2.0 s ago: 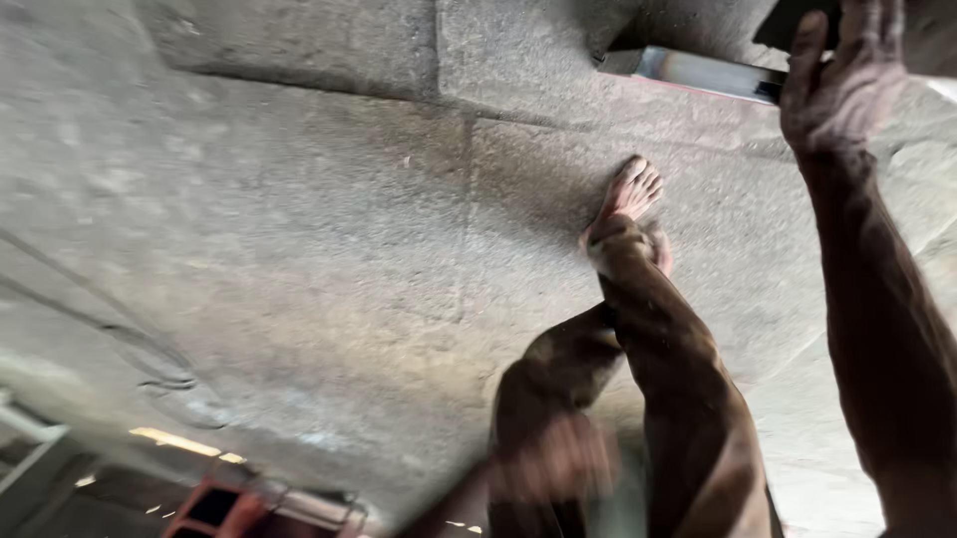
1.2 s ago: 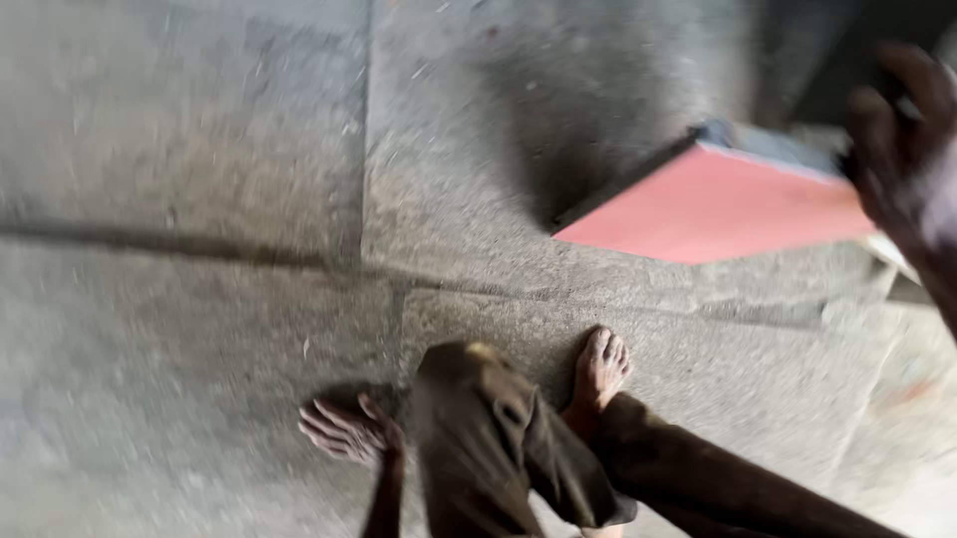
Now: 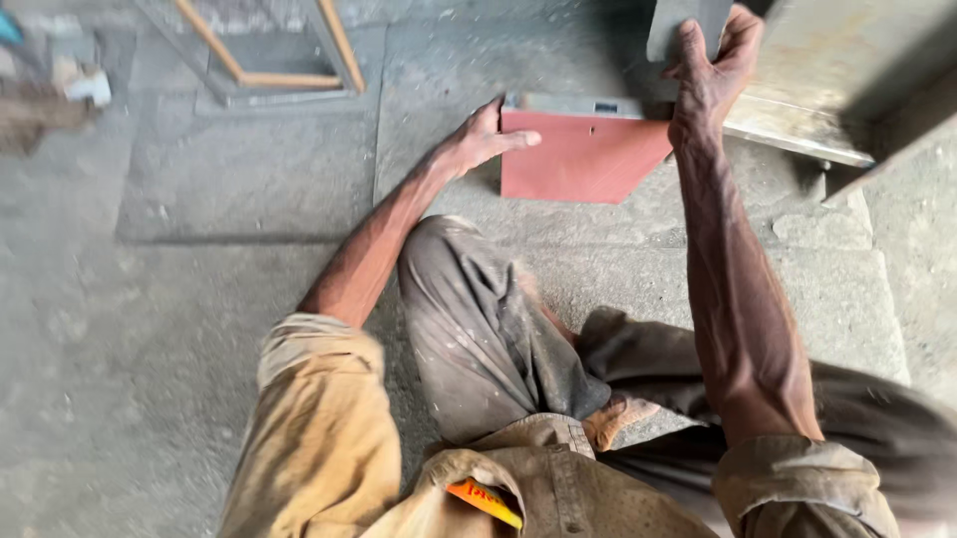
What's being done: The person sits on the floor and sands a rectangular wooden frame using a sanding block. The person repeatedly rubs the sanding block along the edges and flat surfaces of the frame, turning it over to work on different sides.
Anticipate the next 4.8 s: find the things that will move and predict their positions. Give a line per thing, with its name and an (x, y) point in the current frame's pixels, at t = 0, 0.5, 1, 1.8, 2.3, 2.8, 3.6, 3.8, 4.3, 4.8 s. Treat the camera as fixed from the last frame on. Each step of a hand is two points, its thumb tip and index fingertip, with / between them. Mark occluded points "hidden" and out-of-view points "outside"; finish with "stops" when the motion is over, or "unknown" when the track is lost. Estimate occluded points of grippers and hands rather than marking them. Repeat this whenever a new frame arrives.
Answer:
red rectangular frame panel: (580, 149) (644, 177) (644, 202) (662, 213) (666, 218) (674, 203) (657, 212) (663, 212) (646, 199) (627, 204)
dark gray sandpaper block: (688, 27) (809, 222) (769, 242) (648, 233) (748, 239) (625, 213) (717, 245) (636, 232) (694, 232) (762, 271)
left hand: (541, 146)/(522, 89) (611, 184)/(602, 150) (609, 210)/(598, 178) (630, 215)/(627, 195) (639, 213)/(640, 191) (623, 200)/(617, 180) (623, 226)/(612, 199) (634, 223)/(626, 192) (614, 212)/(603, 189) (590, 212)/(572, 196)
right hand: (707, 13)/(730, 5) (825, 229)/(832, 220) (764, 242)/(798, 200) (666, 239)/(686, 196) (702, 226)/(729, 184) (640, 239)/(666, 191) (670, 240)/(696, 188) (658, 239)/(674, 195) (665, 232)/(681, 191) (760, 258)/(771, 233)

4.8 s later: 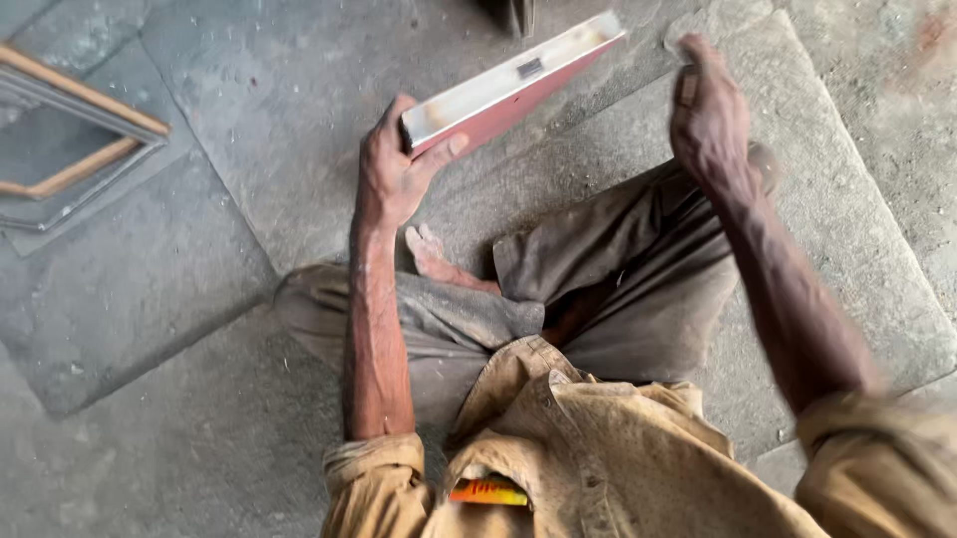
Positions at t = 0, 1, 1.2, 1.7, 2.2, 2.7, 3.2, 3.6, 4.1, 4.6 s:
red rectangular frame panel: (501, 102) (472, 108) (456, 122) (461, 88) (523, 73) (492, 69) (508, 10) (496, 20) (486, 21) (486, 33)
dark gray sandpaper block: (688, 90) (581, 61) (550, 70) (704, 64) (677, 70) (509, 48) (443, 67) (383, 139) (386, 142) (480, 47)
left hand: (465, 134)/(438, 124) (435, 138)/(413, 118) (423, 126)/(379, 81) (516, 36)/(477, 26) (377, 82)/(416, 89) (372, 107)/(403, 106) (384, 75)/(411, 66) (385, 86)/(408, 71) (364, 100)/(384, 82) (358, 109)/(373, 88)
right hand: (681, 76)/(682, 39) (538, 96)/(527, 48) (548, 85)/(545, 33) (700, 75)/outside (661, 90)/(690, 23) (535, 38)/outside (435, 98)/(383, 59) (401, 135)/(348, 105) (423, 126)/(356, 98) (436, 127)/(384, 97)

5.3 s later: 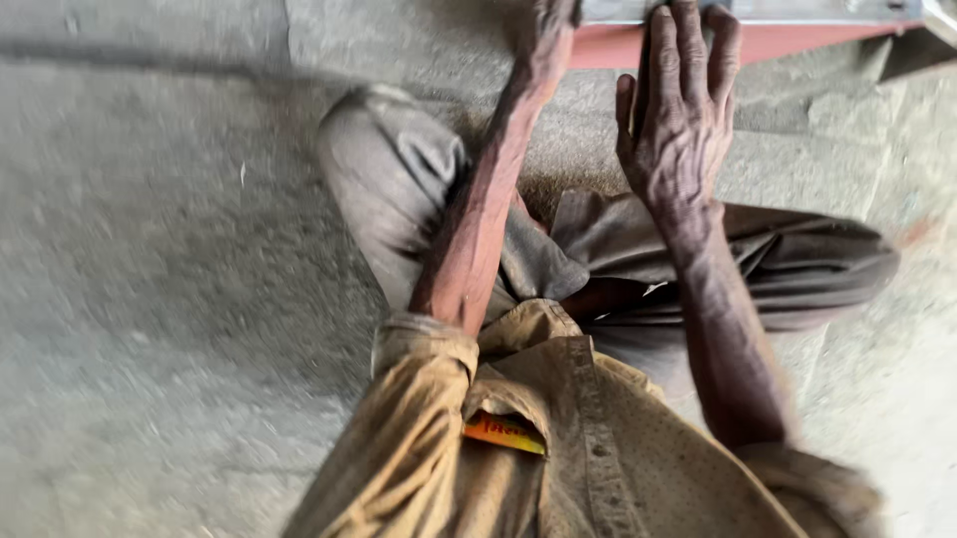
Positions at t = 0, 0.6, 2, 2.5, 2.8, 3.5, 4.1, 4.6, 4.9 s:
red rectangular frame panel: (740, 27) (723, 57) (755, 46) (722, 40) (720, 49) (710, 43) (706, 40) (718, 44) (737, 49)
dark gray sandpaper block: (673, 67) (827, 82) (815, 98) (790, 83) (812, 109) (822, 108) (801, 69) (791, 72) (788, 84)
left hand: (566, 3)/(579, 20) outside/(592, 31) (733, 26)/(717, 16) (693, 33)/(681, 27) (687, 34)/(677, 25) (682, 38)/(672, 22) (682, 39)/(670, 21) (689, 41)/(676, 31) (711, 40)/(700, 22)
right hand: (595, 78)/(626, 14) (754, 92)/(784, 41) (779, 135)/(808, 68) (791, 138)/(824, 61) (813, 139)/(839, 68) (841, 149)/(838, 58) (810, 115)/(863, 26) (783, 133)/(843, 70) (770, 134)/(847, 67)

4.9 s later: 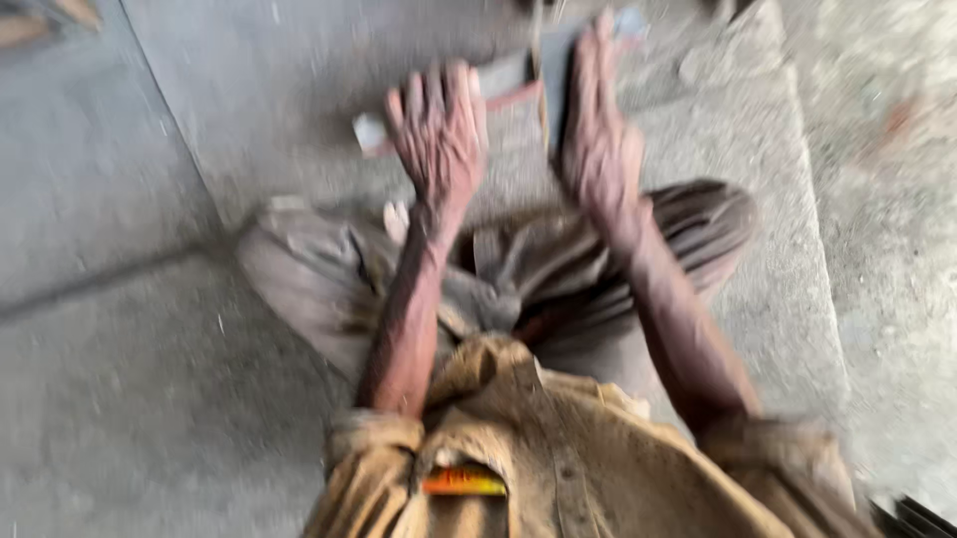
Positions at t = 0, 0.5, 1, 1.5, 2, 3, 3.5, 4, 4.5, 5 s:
red rectangular frame panel: (502, 82) (523, 108) (528, 100) (518, 107) (543, 116) (520, 75) (531, 81) (528, 93) (517, 92) (506, 98)
dark gray sandpaper block: (565, 90) (575, 95) (568, 98) (689, 120) (697, 100) (696, 8) (694, 46) (677, 84) (641, 94) (604, 124)
left hand: (475, 86)/(460, 76) (511, 104)/(500, 100) (521, 99)/(516, 84) (561, 94)/(538, 62) (569, 111)/(541, 77) (578, 90)/(552, 46) (584, 91)/(559, 46) (575, 88)/(557, 43) (579, 82)/(559, 29) (559, 84)/(556, 42)
right hand: (581, 132)/(599, 60) (579, 131)/(603, 70) (579, 146)/(592, 83) (694, 118)/(710, 69) (647, 100)/(644, 40) (659, 54)/outside (660, 78)/(674, 44) (669, 59)/(685, 42) (665, 57)/(656, 66) (622, 85)/(610, 93)

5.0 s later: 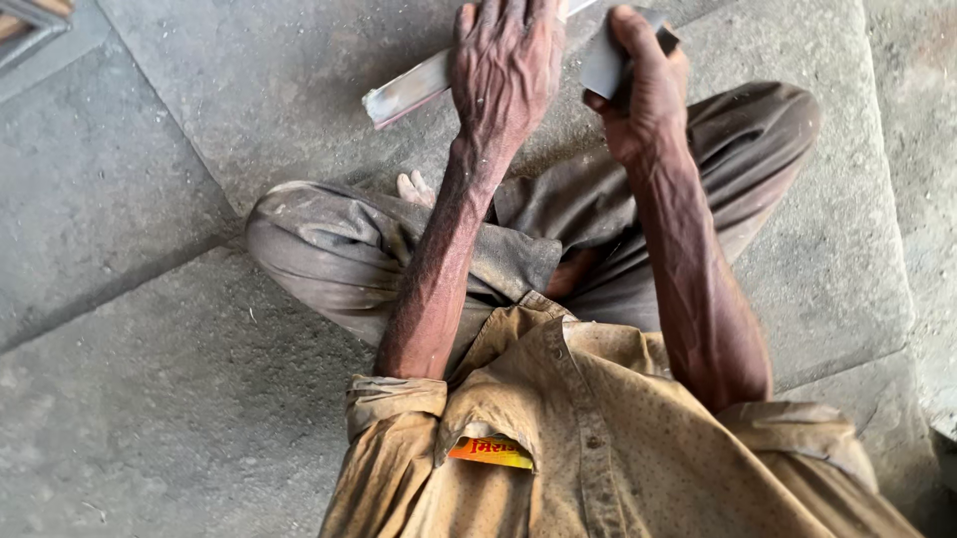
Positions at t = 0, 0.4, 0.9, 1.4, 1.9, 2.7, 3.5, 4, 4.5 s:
red rectangular frame panel: (501, 48) (508, 59) (503, 49) (520, 49) (536, 35) (528, 35) (538, 89) (535, 73) (472, 38)
dark gray sandpaper block: (621, 57) (626, 39) (654, 23) (639, 20) (660, 55) outside (808, 69) (849, 122) (787, 186)
left hand: (560, 17)/outside (563, 40)/outside (552, 32)/outside (566, 37)/outside (566, 27)/outside (574, 10)/outside (543, 160)/(527, 121) (547, 151)/(531, 117) outside
right hand: (633, 6)/(627, 13) outside outside outside (680, 6)/(675, 20) outside (801, 105)/(835, 79) (850, 148)/(860, 118) (782, 218)/(837, 166)

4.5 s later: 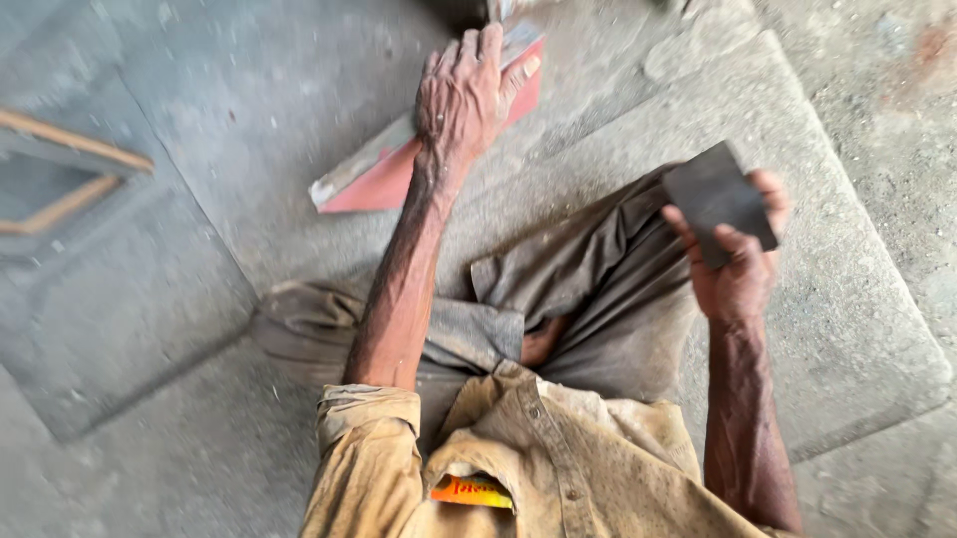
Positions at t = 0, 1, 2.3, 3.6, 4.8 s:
red rectangular frame panel: (434, 138) (521, 149) (524, 116) (512, 114) (508, 116)
dark gray sandpaper block: (719, 203) (497, 186) (685, 125) (631, 108) (462, 185)
left hand: (536, 64)/(496, 34) (449, 126)/(467, 127) (457, 83)/(481, 96) (435, 87)/(460, 99) (383, 110)/(416, 121)
right hand: (722, 231)/(759, 179) (514, 172)/(504, 154) (669, 118)/(685, 69) (572, 117)/(589, 45) (501, 176)/(473, 123)

